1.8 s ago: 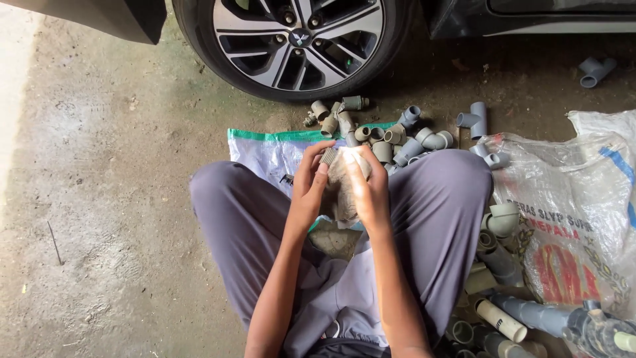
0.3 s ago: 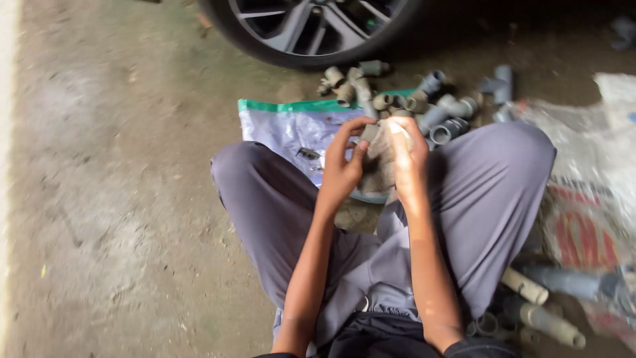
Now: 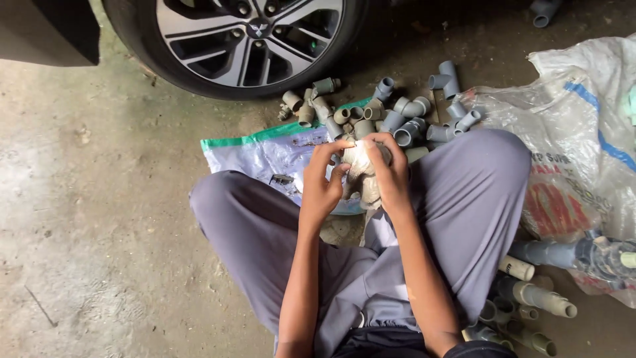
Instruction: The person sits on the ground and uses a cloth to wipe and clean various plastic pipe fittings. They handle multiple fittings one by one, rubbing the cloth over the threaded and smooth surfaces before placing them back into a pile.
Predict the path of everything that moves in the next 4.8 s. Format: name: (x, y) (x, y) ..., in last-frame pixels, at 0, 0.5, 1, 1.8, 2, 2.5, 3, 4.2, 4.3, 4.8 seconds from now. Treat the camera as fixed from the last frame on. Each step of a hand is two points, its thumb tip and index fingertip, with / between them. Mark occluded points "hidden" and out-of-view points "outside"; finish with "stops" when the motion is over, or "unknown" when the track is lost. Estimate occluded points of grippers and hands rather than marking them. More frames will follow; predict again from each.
grey threaded pipe adapter: (347, 156) (328, 144) (320, 137) (327, 126) (321, 128) (325, 131) (297, 140) (327, 132) (330, 133) (332, 134)
dirty beige cloth: (362, 169) (346, 155) (338, 145) (347, 119) (354, 114) (346, 122) (314, 136) (347, 134) stops
left hand: (346, 160)/(350, 142) (330, 146)/(330, 131) (318, 142)/(326, 126) (333, 131)/(322, 115) (324, 133)/(314, 122) (313, 131)/(317, 120) (295, 135)/(301, 125) (325, 136)/(325, 120) (325, 142)/(330, 126) (324, 144)/(332, 125)
right hand: (369, 142)/(365, 141) (347, 133)/(345, 145) (337, 120)/(329, 126) (366, 104)/(351, 107) (382, 97)/(366, 91) (374, 117)/(350, 100) (322, 134)/(316, 119) (344, 119)/(333, 113) (345, 116)/(332, 114) (358, 108)/(338, 112)

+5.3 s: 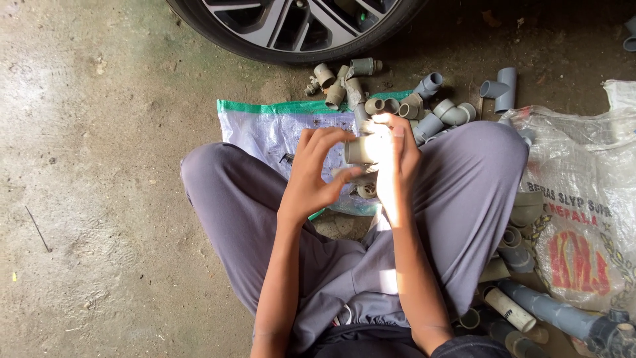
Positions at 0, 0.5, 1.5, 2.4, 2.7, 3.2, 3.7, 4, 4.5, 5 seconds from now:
grey threaded pipe adapter: (362, 150) (365, 145) (371, 150) (349, 133) (341, 137) (337, 130) (341, 145) (335, 128) (349, 132) (344, 143)
dirty beige cloth: (381, 151) (381, 145) (384, 137) (379, 126) (358, 134) (368, 128) (355, 135) (393, 134) (380, 138) (368, 156)
left hand: (353, 164)/(353, 134) (357, 157)/(350, 125) (359, 166)/(356, 137) (352, 152)/(330, 134) (348, 151)/(325, 140) (340, 153)/(313, 144) (349, 154)/(330, 148) (337, 149)/(315, 147) (342, 149)/(340, 152) (353, 152)/(327, 125)
right hand: (400, 126)/(377, 119) (403, 125)/(382, 117) (403, 121)/(392, 107) (380, 142)/(387, 126) (360, 140)/(357, 130) (368, 132)/(360, 123) (359, 130)/(356, 119) (410, 119)/(410, 110) (390, 127)/(396, 115) (363, 131)/(360, 131)

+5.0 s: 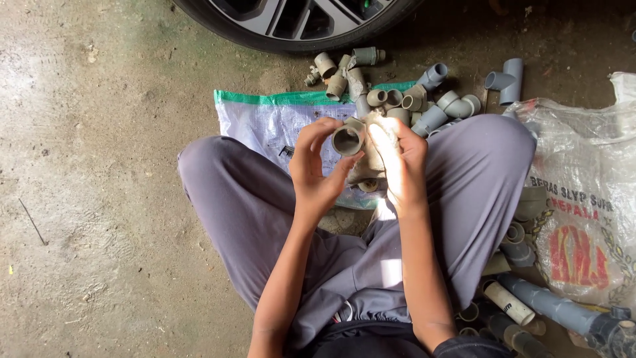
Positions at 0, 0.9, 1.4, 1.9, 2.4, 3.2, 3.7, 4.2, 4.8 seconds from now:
grey threaded pipe adapter: (349, 138) (326, 129) (316, 124) (326, 130) (319, 139) (355, 162) (358, 163) (297, 132) (301, 132)
dirty beige cloth: (374, 151) (359, 152) (352, 162) (352, 159) (352, 162) (387, 163) (396, 152) (375, 148) (349, 151)
left hand: (358, 148)/(331, 119) (327, 137)/(319, 113) (313, 133)/(291, 105) (321, 142)/(314, 97) (317, 134)/(304, 90) (370, 174)/(322, 92) (372, 195)/(321, 93) (268, 127)/(295, 104) (277, 124)/(299, 114)
right hand: (369, 124)/(365, 124) (348, 137)/(345, 132) (359, 138)/(353, 135) (360, 137)/(359, 124) (345, 143)/(342, 139) (380, 145)/(371, 148) (419, 144)/(416, 133) (382, 142)/(392, 124) (342, 144)/(336, 137)

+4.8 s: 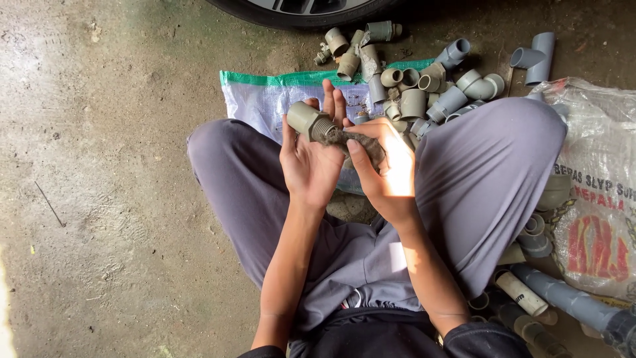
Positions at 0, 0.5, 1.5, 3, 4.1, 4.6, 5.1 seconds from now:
grey threaded pipe adapter: (310, 122) (320, 125) (300, 119) (307, 110) (316, 116) (328, 120) (338, 125)
dirty beige cloth: (362, 145) (363, 146) (345, 133) (347, 140) (349, 152) (362, 157) (374, 156)
left hand: (285, 114)/(309, 103) (286, 117)/(317, 101) (275, 115)/(296, 101) (273, 114)/(299, 98) (283, 117)/(296, 94) (293, 123)/(309, 105) (303, 126)/(318, 110)
right hand: (354, 138)/(348, 129) (350, 144)/(343, 141) (337, 136)/(330, 122) (341, 124)/(336, 107) (346, 136)/(345, 116) (367, 134)/(356, 120) (371, 136)/(376, 130)

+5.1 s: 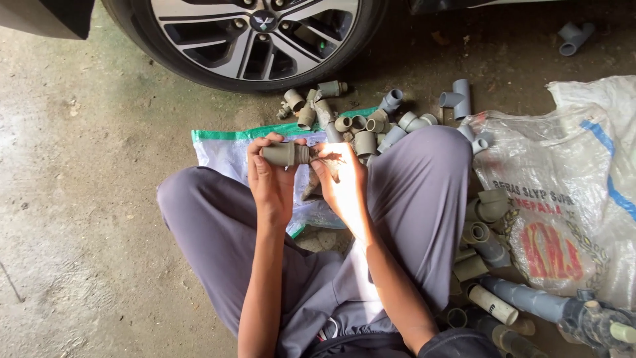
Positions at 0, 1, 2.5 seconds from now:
grey threaded pipe adapter: (285, 154) (289, 165) (315, 175)
left hand: (256, 157)/(268, 144) (258, 156)/(272, 157) (335, 186)/(318, 163)
right hand: (314, 161)/(317, 155) (307, 182)/(320, 162) (320, 171)/(315, 159)

